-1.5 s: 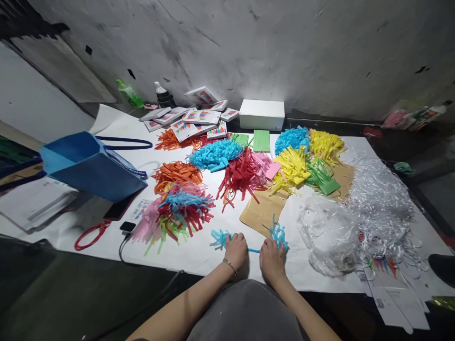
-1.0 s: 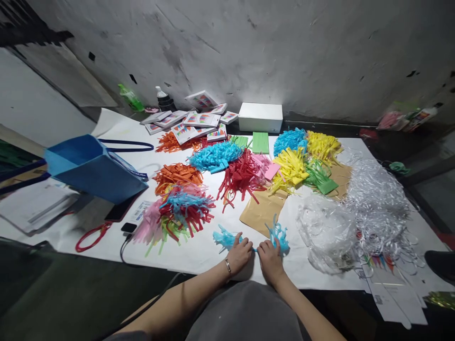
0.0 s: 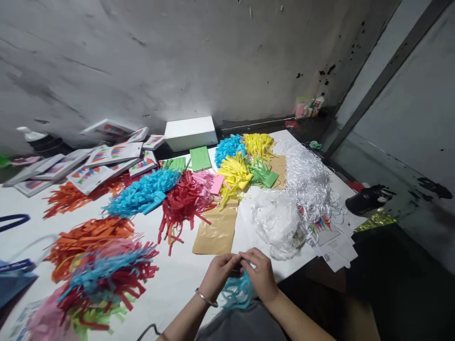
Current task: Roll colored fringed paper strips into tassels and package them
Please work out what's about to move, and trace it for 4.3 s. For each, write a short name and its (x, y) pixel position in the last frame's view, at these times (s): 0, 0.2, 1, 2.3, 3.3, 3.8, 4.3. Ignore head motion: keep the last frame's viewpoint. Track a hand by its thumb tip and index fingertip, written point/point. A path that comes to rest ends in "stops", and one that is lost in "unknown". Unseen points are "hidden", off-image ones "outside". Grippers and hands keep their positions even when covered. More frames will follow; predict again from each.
blue paper tassel: (239, 284) (253, 272) (287, 254) (215, 298) (287, 269) (274, 254) (230, 286)
left hand: (242, 254)/(243, 268) (256, 253)/(254, 257) (270, 218)/(272, 221) (216, 269)/(220, 271) (273, 228)/(276, 232) (263, 237)/(261, 239) (233, 260)/(233, 266)
right hand: (242, 260)/(236, 256) (257, 256)/(250, 243) (283, 247)/(279, 254) (225, 277)/(225, 290) (286, 261)/(283, 271) (274, 245)/(270, 253) (238, 269)/(237, 281)

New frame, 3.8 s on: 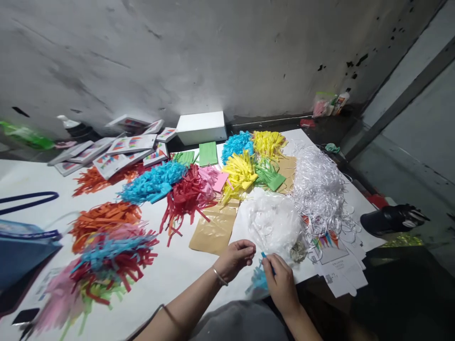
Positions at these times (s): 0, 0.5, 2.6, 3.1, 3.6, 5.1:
blue paper tassel: (261, 276) (222, 298) (97, 297) stops
thick stack of orange fringed paper: (105, 222) (105, 222) hidden hidden (105, 221) (163, 297)
left hand: (255, 249)/(254, 250) (217, 271)/(219, 276) unknown
right hand: (266, 260)/(262, 268) (223, 281)/(221, 293) (277, 267)/(277, 265) (294, 251)/(292, 252) unknown

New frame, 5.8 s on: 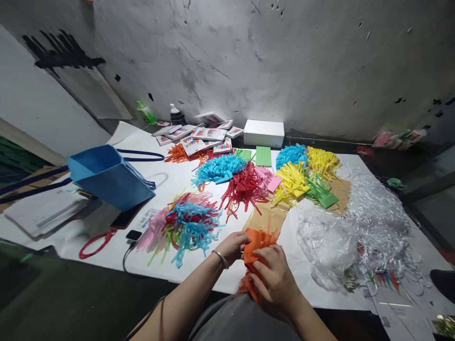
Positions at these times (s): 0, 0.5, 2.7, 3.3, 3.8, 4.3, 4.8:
thick stack of orange fringed paper: (256, 254) (258, 258) (183, 184) (191, 183) stops
thin bunch of orange fringed sheets: hidden hidden (275, 247) (266, 245) (275, 254) (293, 243) (263, 247)
left hand: (253, 242)/(249, 242) (257, 243)/(253, 245) (214, 194)/(210, 186) (269, 263)/(272, 257) (268, 233)/(276, 249) (267, 242)/(266, 240) (256, 262)/(261, 259)
right hand: (256, 272)/(251, 268) (257, 263)/(259, 270) (287, 252)/(284, 250) (281, 254)/(271, 242) (290, 254)/(282, 242) (307, 254)/(298, 241) (270, 267)/(268, 258)

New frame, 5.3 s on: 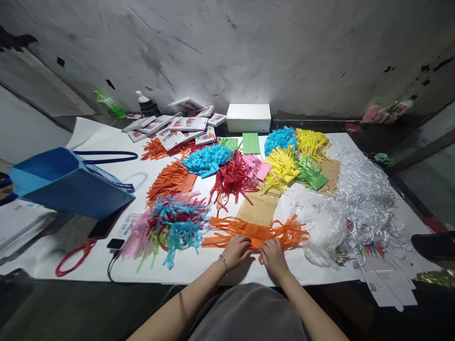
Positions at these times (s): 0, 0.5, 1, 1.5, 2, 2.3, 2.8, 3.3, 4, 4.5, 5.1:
thin bunch of orange fringed sheets: (255, 235) (255, 234) (255, 235) (256, 235) (255, 242) (254, 243) (256, 245) (259, 242) stops
left hand: (252, 251)/(253, 249) (250, 247)/(253, 248) (249, 242)/(251, 246) (247, 240)/(250, 243) (247, 227)/(246, 231) (248, 230)/(247, 225) (249, 235)/(253, 232) (247, 240)/(247, 241) (247, 233)/(248, 231) (248, 239)/(248, 242) (248, 234)/(247, 236)
right hand: (260, 249)/(260, 254) (262, 248)/(261, 251) (264, 245)/(260, 245) (265, 245)/(260, 244) (262, 233)/(261, 229) (261, 238)/(260, 240) (262, 239)/(260, 240) (265, 241)/(263, 242) (260, 239)/(259, 241) (263, 242)/(260, 243) (260, 241)/(258, 243)

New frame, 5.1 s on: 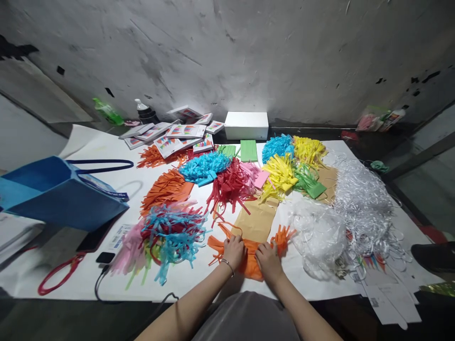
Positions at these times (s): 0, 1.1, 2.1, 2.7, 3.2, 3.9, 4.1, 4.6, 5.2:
orange paper tassel: (251, 246) (255, 247) (292, 231) (308, 250) (313, 293) (312, 272) (313, 278) (317, 274) (306, 267)
left hand: (246, 246)/(244, 248) (248, 249)/(250, 252) (249, 259)/(254, 253) (313, 255)/(310, 262) (322, 273)/(313, 275) (317, 262)/(312, 266) (319, 258)/(314, 263) (311, 231)/(313, 234) (305, 250)/(301, 247)
right hand: (258, 253)/(256, 255) (265, 247)/(262, 248) (317, 231)/(312, 229) (317, 263)/(306, 255) (329, 272)/(319, 260) (317, 265)/(310, 256) (321, 265)/(312, 274) (329, 268)/(319, 274) (311, 256)/(302, 262)

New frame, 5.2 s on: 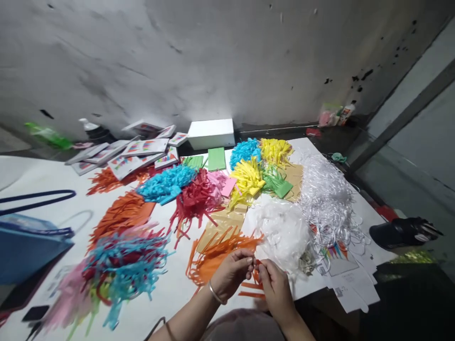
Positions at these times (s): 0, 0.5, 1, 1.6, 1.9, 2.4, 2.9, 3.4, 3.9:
orange paper tassel: (256, 279) (213, 298) (204, 300) (203, 307) (202, 310) (205, 316) (206, 308) (208, 309) (208, 311)
left hand: (254, 261)/(253, 257) (207, 280)/(215, 273) (198, 278)/(206, 283) (199, 281)/(207, 288) (203, 286)/(205, 301) (207, 290)/(209, 292) (204, 287)/(206, 295) (206, 288)/(208, 290) (209, 291)/(212, 293)
right hand: (261, 266)/(255, 274) (221, 285)/(215, 294) (213, 289)/(207, 291) (208, 288)/(207, 301) (209, 293)/(211, 311) (212, 289)/(212, 303) (212, 296)/(206, 297) (210, 295)/(204, 305) (215, 292)/(210, 299)

